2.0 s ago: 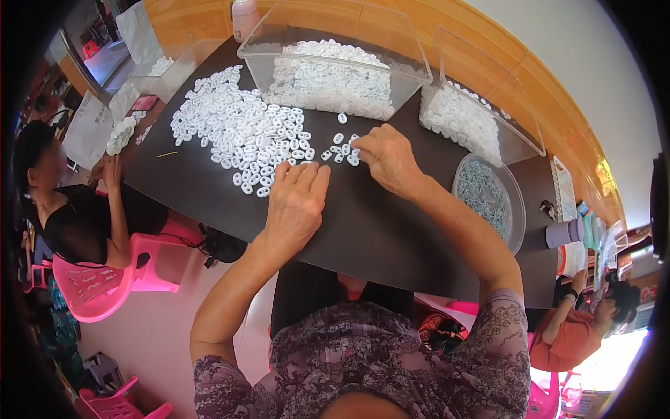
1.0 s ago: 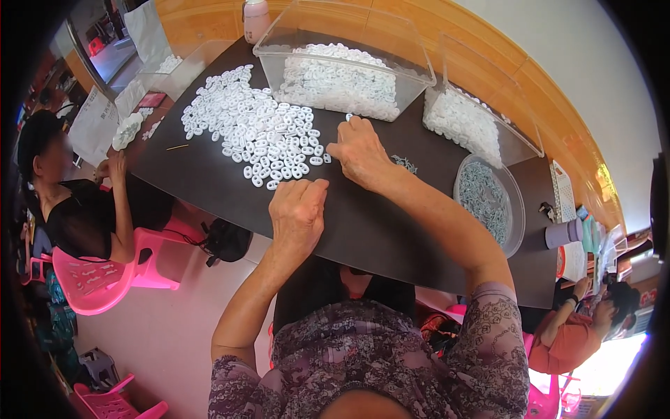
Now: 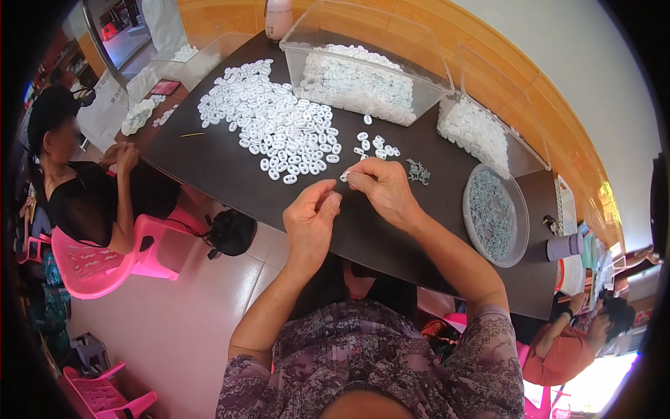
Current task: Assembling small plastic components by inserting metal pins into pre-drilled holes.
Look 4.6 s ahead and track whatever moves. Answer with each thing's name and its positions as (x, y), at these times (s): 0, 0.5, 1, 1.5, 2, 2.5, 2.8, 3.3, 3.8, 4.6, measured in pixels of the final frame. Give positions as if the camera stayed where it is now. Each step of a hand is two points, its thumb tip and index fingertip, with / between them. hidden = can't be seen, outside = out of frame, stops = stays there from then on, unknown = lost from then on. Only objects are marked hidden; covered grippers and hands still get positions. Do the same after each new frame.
small white plastic insert: (345, 176) (349, 209) (354, 214) (356, 219) (358, 221) (356, 219) (357, 224) (356, 227) (356, 227) hidden
small gray metal pin: hidden hidden hidden hidden hidden (382, 203) (365, 227) (363, 228) (360, 227) hidden
left hand: (340, 197)/(337, 186) (348, 211)/(347, 206) (349, 213)/(352, 207) (354, 219)/(358, 214) (356, 221)/(358, 215) (356, 220)/(359, 214) (358, 227)/(361, 218) (359, 230)/(361, 224) (358, 228)/(360, 223) unknown
right hand: (352, 177)/(352, 179) (358, 210)/(357, 211) (372, 218)/(371, 215) (420, 180)/(414, 173) (407, 179)/(408, 176) (390, 205)/(393, 200) (372, 230)/(372, 220) (367, 231)/(368, 222) (363, 227)/(364, 220) (371, 169)/(379, 168)

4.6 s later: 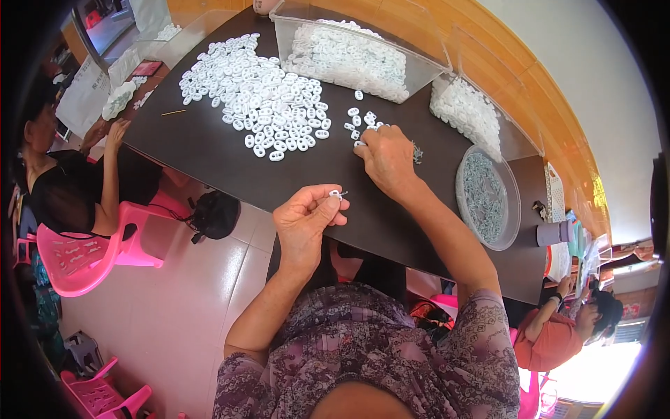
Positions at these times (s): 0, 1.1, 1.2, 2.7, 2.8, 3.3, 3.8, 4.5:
small white plastic insert: hidden (332, 193) (332, 193) (336, 199) (337, 199) (348, 204) (349, 206) (351, 209)
white oval two-hole plastic shell: (360, 145) (350, 192) (350, 191) (342, 194) (342, 195) (347, 198) (349, 198) (350, 202)
right hand: (360, 147)/(368, 146) (354, 197)/(355, 189) (355, 195)/(355, 186) (352, 195)/(347, 188) (353, 196)/(348, 190) (357, 199)/(353, 191) (352, 213)/(350, 191) (354, 215)/(353, 192)

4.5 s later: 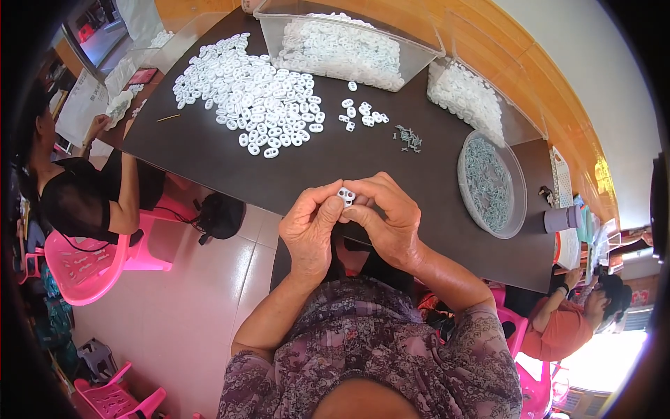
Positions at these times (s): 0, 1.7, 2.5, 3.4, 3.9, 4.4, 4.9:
small white plastic insert: (348, 202) (344, 212) (347, 221) hidden hidden hidden hidden
white oval two-hole plastic shell: (347, 195) (344, 204) (349, 216) hidden hidden hidden hidden
small white plastic insert: (350, 126) (350, 126) (350, 126) hidden hidden hidden (361, 153)
left hand: (338, 199)/(339, 184) (331, 208)/(334, 196) (339, 217)/(341, 211) (348, 135)/(346, 132) (345, 131)/(346, 127) (342, 142)/(345, 135) (358, 157)/(353, 155)
right hand: (352, 207)/(348, 184) (343, 213)/(350, 193) (347, 223)/(353, 205) (490, 83)/(493, 76) (493, 79)/(496, 80) (446, 116)/(449, 110) (410, 153)/(409, 147)

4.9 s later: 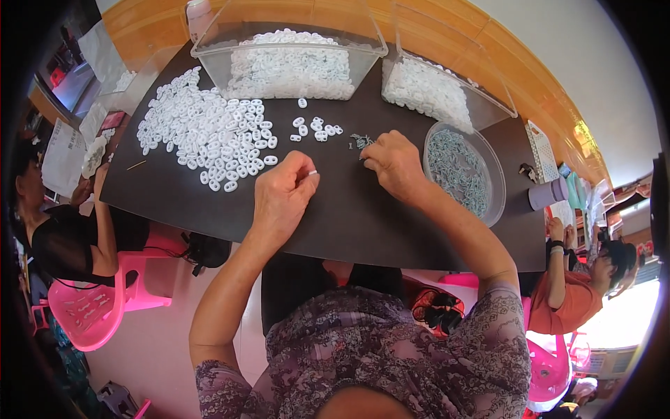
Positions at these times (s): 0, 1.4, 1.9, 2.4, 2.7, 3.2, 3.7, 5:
small white plastic insert: (313, 173) (318, 209) (317, 210) (317, 210) (313, 208) (302, 211) (305, 227) (298, 239)
small gray metal pin: hidden hidden hidden hidden hidden (333, 195) (319, 219) (315, 232)
left hand: (314, 176)/(309, 175) (326, 214)/(320, 202) (326, 215)/(320, 203) (325, 215)/(320, 203) (320, 207)/(317, 198) (305, 206)/(306, 203) (306, 222)/(309, 214) (306, 234)/(310, 227)
right hand: (371, 160)/(367, 155) (362, 148)/(358, 139) (366, 151)/(364, 146) (362, 155)/(362, 152) (361, 153)/(362, 154) (341, 198)/(339, 190) (328, 221)/(324, 213) (320, 233)/(318, 223)

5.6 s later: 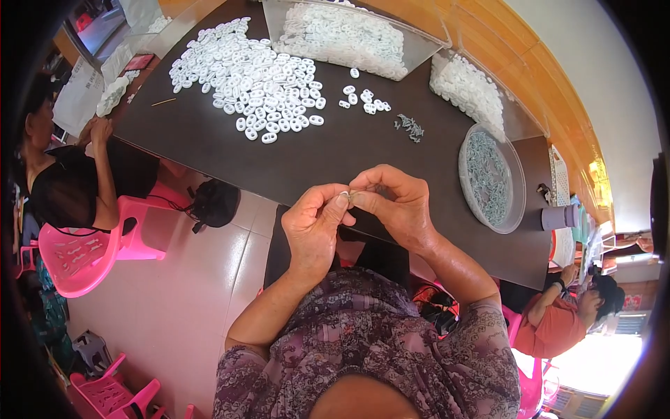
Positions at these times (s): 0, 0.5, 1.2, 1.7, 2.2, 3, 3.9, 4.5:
small white plastic insert: (344, 194) (346, 192) (346, 173) (345, 175) (341, 172) (342, 173) (336, 181) (337, 187)
small gray metal pin: (350, 194) (350, 185) (351, 174) hidden hidden (350, 170) (343, 180) (344, 184)
white oval two-hole plastic shell: (353, 98) (353, 98) (353, 98) (353, 98) (353, 98) hidden (359, 175) (356, 177)
left hand: (345, 195)/(349, 191) (346, 193)/(349, 189) (342, 171)/(348, 167) (341, 173)/(348, 170) (339, 172)/(346, 167) (338, 172)/(341, 165) (330, 178)/(334, 172) (334, 186)/(337, 177)
right hand: (355, 198)/(355, 188) (355, 193)/(355, 185) (359, 173)/(356, 162) (357, 174)/(356, 169) (357, 169)/(355, 169) (353, 98)/(360, 93) (360, 166)/(351, 166) (362, 176)/(353, 166)

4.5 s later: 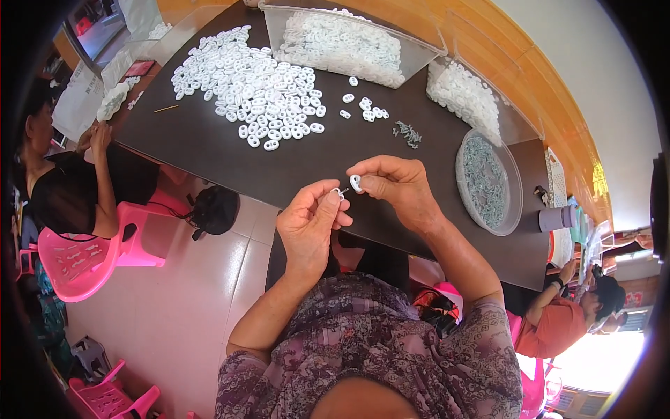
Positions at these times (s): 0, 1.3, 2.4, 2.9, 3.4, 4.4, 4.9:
small white plastic insert: (338, 194) (337, 193) (340, 195) (339, 198) (338, 199) (335, 209) (345, 215)
white oval two-hole plastic shell: (356, 183) (340, 188) (341, 188) (340, 190) (338, 192) (334, 201) (345, 208)
left hand: (335, 193)/(337, 184) (336, 194)/(333, 176) (332, 193)/(332, 176) (332, 195)/(331, 179) (331, 198)/(329, 181) (326, 211)/(324, 193) (337, 218)/(337, 200)
right hand: (362, 183)/(353, 173) (348, 186)/(342, 180) (348, 199)/(342, 177) (348, 201)/(342, 179) (344, 203)/(343, 178) (335, 215)/(341, 190) (342, 216)/(351, 198)

